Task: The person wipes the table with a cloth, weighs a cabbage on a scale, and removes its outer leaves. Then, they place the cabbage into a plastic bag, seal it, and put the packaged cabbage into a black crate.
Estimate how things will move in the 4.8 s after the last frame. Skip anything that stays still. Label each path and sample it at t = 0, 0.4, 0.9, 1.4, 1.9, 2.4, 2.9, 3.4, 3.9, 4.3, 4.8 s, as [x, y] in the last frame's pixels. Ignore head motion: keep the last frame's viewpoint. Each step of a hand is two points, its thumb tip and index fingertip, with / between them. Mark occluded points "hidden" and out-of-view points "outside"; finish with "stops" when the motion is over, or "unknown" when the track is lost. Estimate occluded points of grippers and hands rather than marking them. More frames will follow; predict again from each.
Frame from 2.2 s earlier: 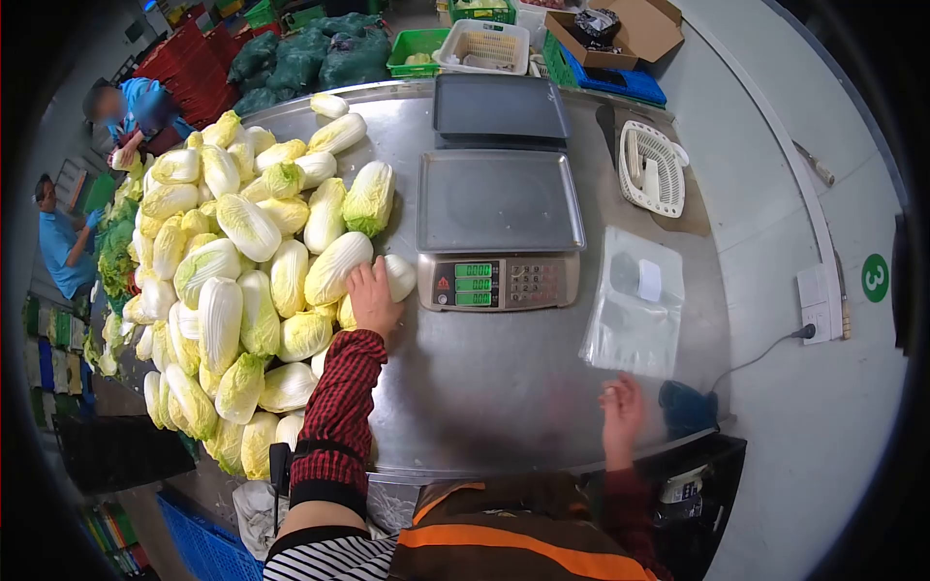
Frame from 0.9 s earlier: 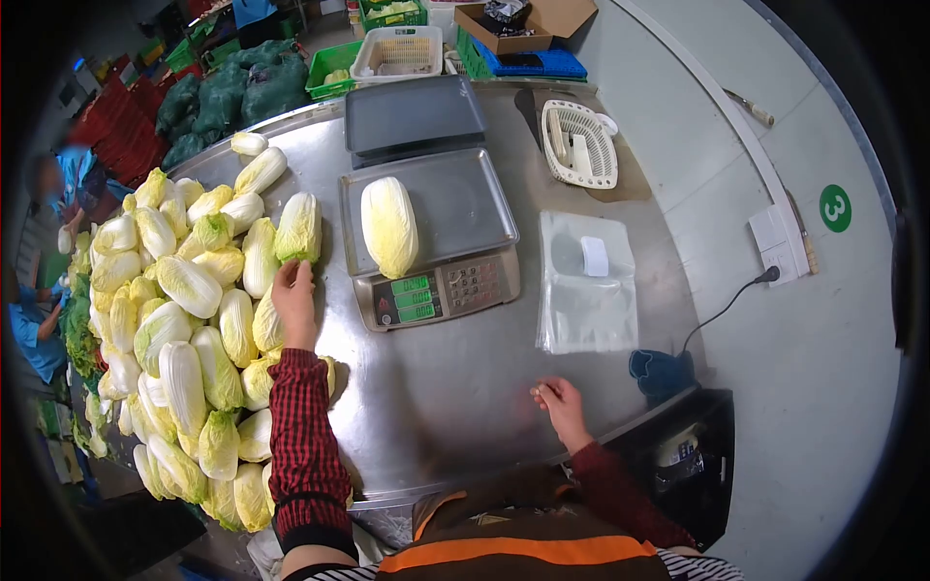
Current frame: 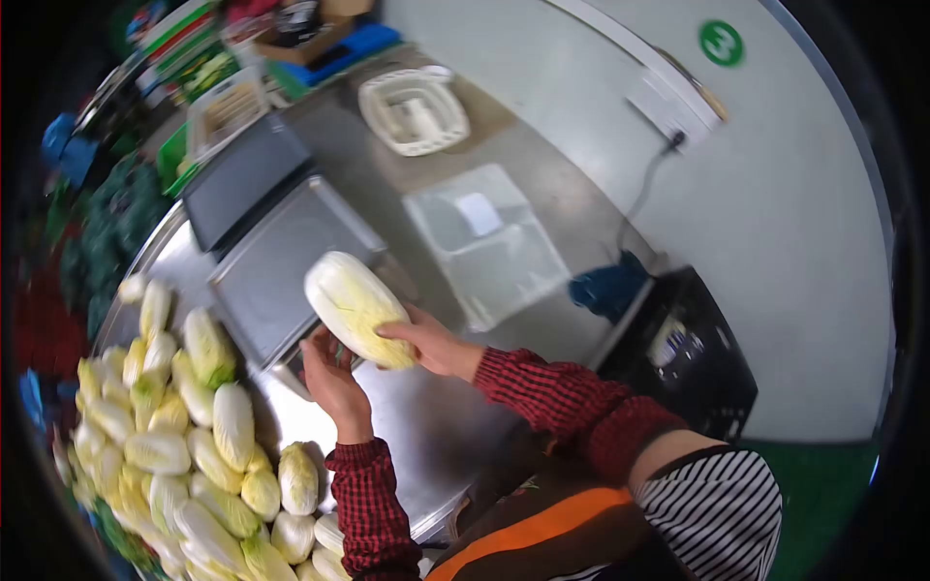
pale yellow napa cabbage: [359, 308] [589, 353] [575, 331] [531, 342] [446, 395] [398, 433] [399, 457] [414, 468] [414, 468] [414, 468] [423, 497]
clear plastic bag with label: [487, 244] [493, 238] [532, 250] [525, 338] [444, 385] [394, 410] [406, 451] [419, 466] [422, 452] [422, 471] [432, 508]
left hand: [301, 341]/[323, 322] [517, 284]/[513, 276] [557, 293]/[554, 288] [579, 420]/[588, 410] [491, 456]/[422, 444] [432, 467]/[406, 458] [440, 524]/[437, 520] [455, 530]/[461, 526] [462, 525]/[469, 521] [455, 529]/[442, 529] [407, 571]/[411, 570]
right hand: [374, 325]/[370, 306] [599, 371]/[589, 362] [580, 346]/[569, 335] [543, 390]/[535, 363] [459, 402]/[448, 395] [416, 431]/[410, 419] [439, 461]/[441, 439] [474, 534]/[470, 530] [551, 492]/[547, 491] [521, 470]/[510, 473] [495, 495]/[496, 489]

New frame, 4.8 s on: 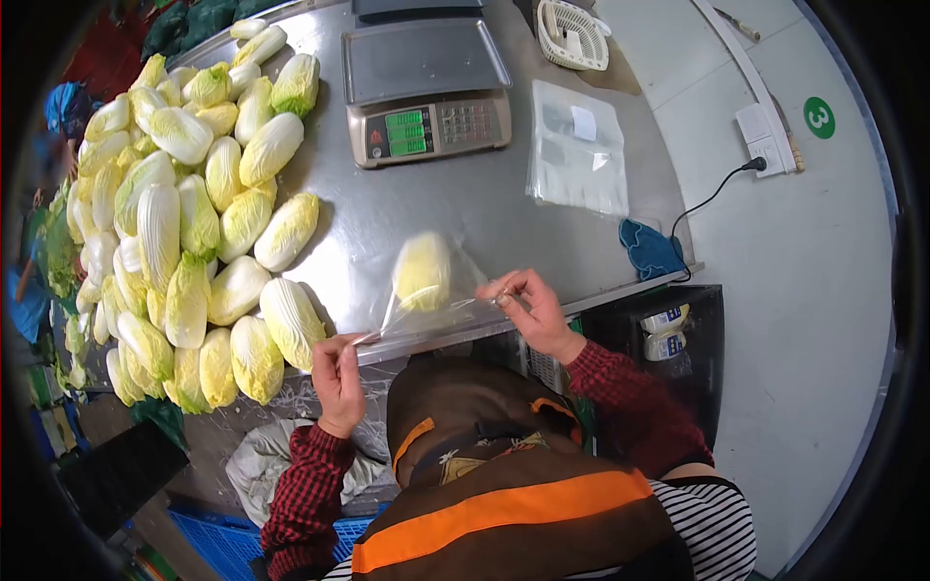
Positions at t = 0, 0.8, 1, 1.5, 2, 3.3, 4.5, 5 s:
pale yellow napa cabbage: [423, 272] [433, 304] [492, 276] [707, 406] [665, 376] hidden hidden hidden
large white-yellow napa cabbage: [270, 148] [270, 148] [270, 148] hidden hidden [313, 84] [403, 66] [445, 126]
clear plastic bag with label: [424, 288] [438, 303] [489, 269] [706, 405] [665, 376] hidden hidden hidden
left hand: [346, 346]/[350, 351] [414, 328]/[411, 294] [457, 236]/[464, 253] [635, 285]/[627, 285] [618, 304]/[609, 302] [302, 81]/[305, 85] [429, 51]/[391, 50] [400, 120]/[432, 120]
right hand: [500, 301]/[505, 295] [462, 312]/[452, 272] [516, 286]/[499, 278] [696, 400]/[705, 420] [668, 375]/[663, 379] [531, 256]/[531, 251] [517, 228]/[517, 225] [469, 177]/[491, 125]

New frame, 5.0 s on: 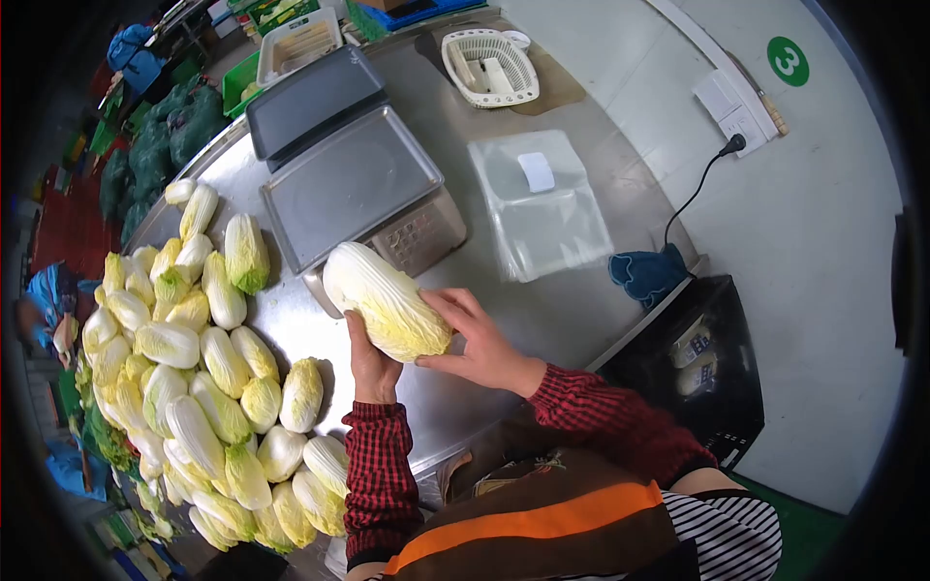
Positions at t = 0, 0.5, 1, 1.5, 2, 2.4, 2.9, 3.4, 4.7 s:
large white-yellow napa cabbage: [385, 302] [407, 369] [395, 407] [427, 402] [421, 397] [419, 419] [418, 412] [627, 280] [548, 330]
loose cabbage leaf: hidden [442, 381] [488, 393] [455, 427] stops
clear plastic bag with label: [539, 203] [539, 203] [539, 203] [539, 203] [539, 203] [539, 203] [539, 203] [542, 198] [541, 278]
left hand: [342, 311]/[373, 283] [384, 377]/[382, 337] [411, 409]/[380, 370] [396, 385]/[422, 368] [395, 383]/[404, 367] [384, 402]/[400, 389] [357, 412]/[398, 377] [560, 240]/[557, 239] [538, 346]/[525, 332]
right hand: [425, 359]/[426, 294] [467, 362]/[454, 348] [487, 392]/[480, 365] [445, 426]/[452, 370] [471, 411]/[459, 374] [488, 370]/[480, 355] [484, 396]/[478, 352] [636, 301]/[625, 287] [572, 342]/[556, 335]

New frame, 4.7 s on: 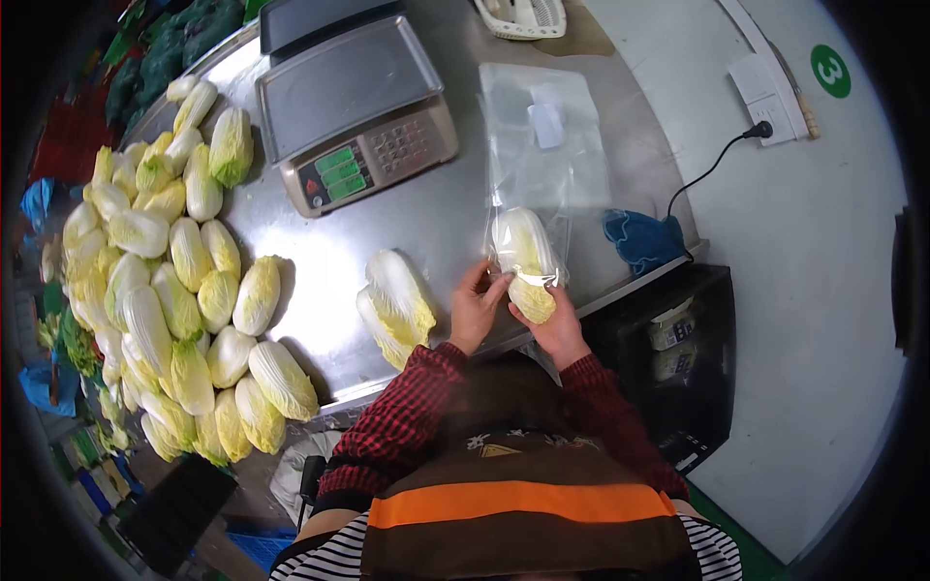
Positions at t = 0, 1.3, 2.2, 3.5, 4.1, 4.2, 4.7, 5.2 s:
large white-yellow napa cabbage: [525, 263] [521, 287] [553, 280] [553, 280] [513, 334] [508, 340] [536, 313] [673, 377]
clear plastic bag with label: [529, 211] [521, 285] [546, 295] [545, 293] [507, 335] [503, 341] [530, 313] [672, 368]
left hand: [510, 278]/[500, 262] [540, 380]/[557, 360] [482, 354]/[473, 358] [491, 357]/[504, 346] [464, 305]/[460, 328] [464, 328]/[458, 340] [518, 322]/[522, 298] [680, 361]/[676, 354]
right hand: [548, 284]/[532, 273] [502, 321]/[540, 291] [510, 372]/[517, 360] [578, 359]/[576, 351] [565, 325]/[556, 339] [546, 332]/[543, 345] [556, 336]/[555, 305] [670, 397]/[667, 384]

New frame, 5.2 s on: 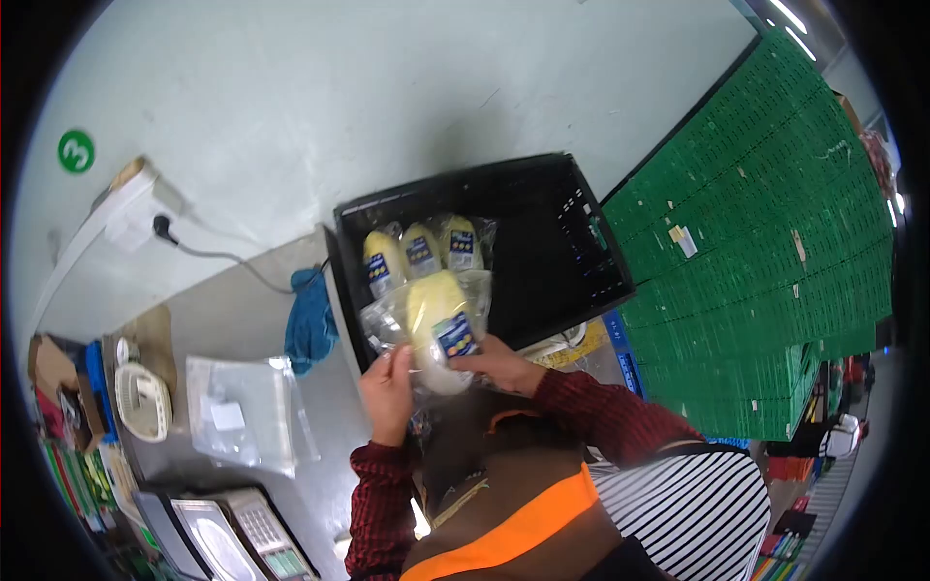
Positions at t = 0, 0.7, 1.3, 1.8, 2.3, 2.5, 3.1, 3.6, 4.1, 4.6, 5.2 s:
large white-yellow napa cabbage: [440, 330] [497, 229] [499, 237] [501, 245] stops
green-tipped napa cabbage: outside outside outside outside outside outside outside [238, 580] [238, 580] outside outside
loose cabbage leaf: hidden hidden [405, 535] [395, 579] outside outside stops
loose cabbage leaf: [370, 540] [370, 540] [369, 535] [359, 580] outside outside stops
clear plastic bag with label: [430, 328] [494, 229] [498, 237] [501, 245] stops
left hand: [403, 353]/[402, 346] [416, 417]/[411, 413] [373, 544]/[385, 561] outside outside outside outside outside outside outside outside
right hand: [450, 363]/[446, 343] [503, 234]/[497, 241] [336, 308]/[331, 302] [327, 510]/[324, 507] [349, 525]/[346, 521] [351, 522]/[349, 517] [346, 547]/[345, 542] [360, 528]/[359, 523] [363, 514]/[361, 508] [347, 490]/[347, 486] [340, 512]/[341, 509]

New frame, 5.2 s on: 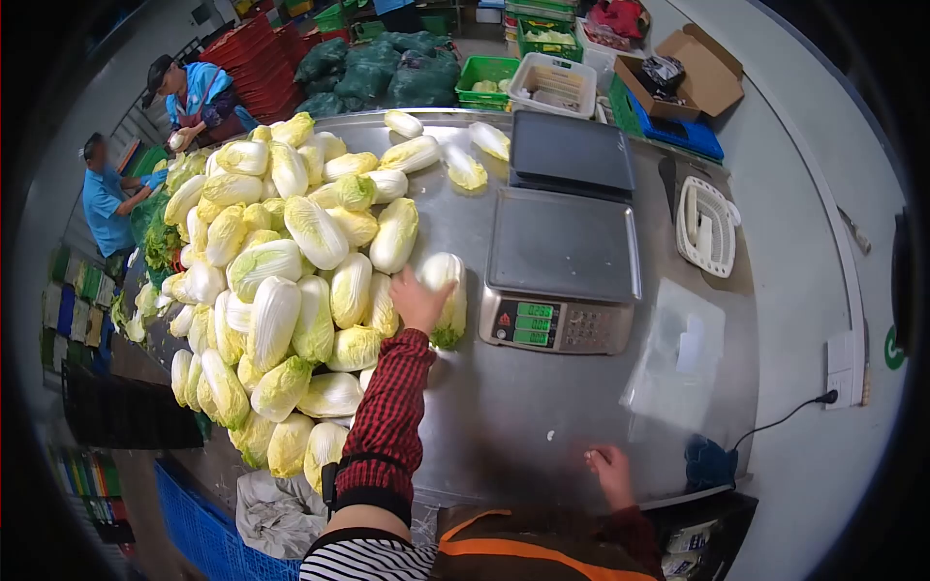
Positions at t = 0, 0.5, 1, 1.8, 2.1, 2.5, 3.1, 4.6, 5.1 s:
white napa cabbage with yellow tip: [315, 232] [323, 232] [553, 235] [574, 260] [574, 260] [596, 263] [619, 278] [665, 445] [607, 441]
small yellow napa cabbage: [403, 370] [403, 370] [403, 370] [403, 370] [403, 370] [398, 369] [544, 242] [608, 244] [608, 244]
clear plastic bag with label: [676, 354] [676, 354] [676, 354] [676, 354] [676, 354] [676, 354] [676, 354] [702, 437] [604, 421]
left hand: [444, 285]/[400, 267] [331, 210]/[288, 203] [558, 265]/[566, 220] [412, 341]/[393, 323] [364, 331]/[348, 310] [423, 387]/[424, 341] [553, 275]/[573, 250] [667, 503]/[679, 495] [570, 480]/[564, 450]
right hand: [594, 453]/[592, 450] [573, 465]/[571, 463] [565, 454]/[564, 449] [617, 322]/[629, 309] [584, 256]/[614, 248] [586, 259]/[636, 248] [619, 284]/[622, 274] [643, 474]/[676, 450] [602, 458]/[610, 437]

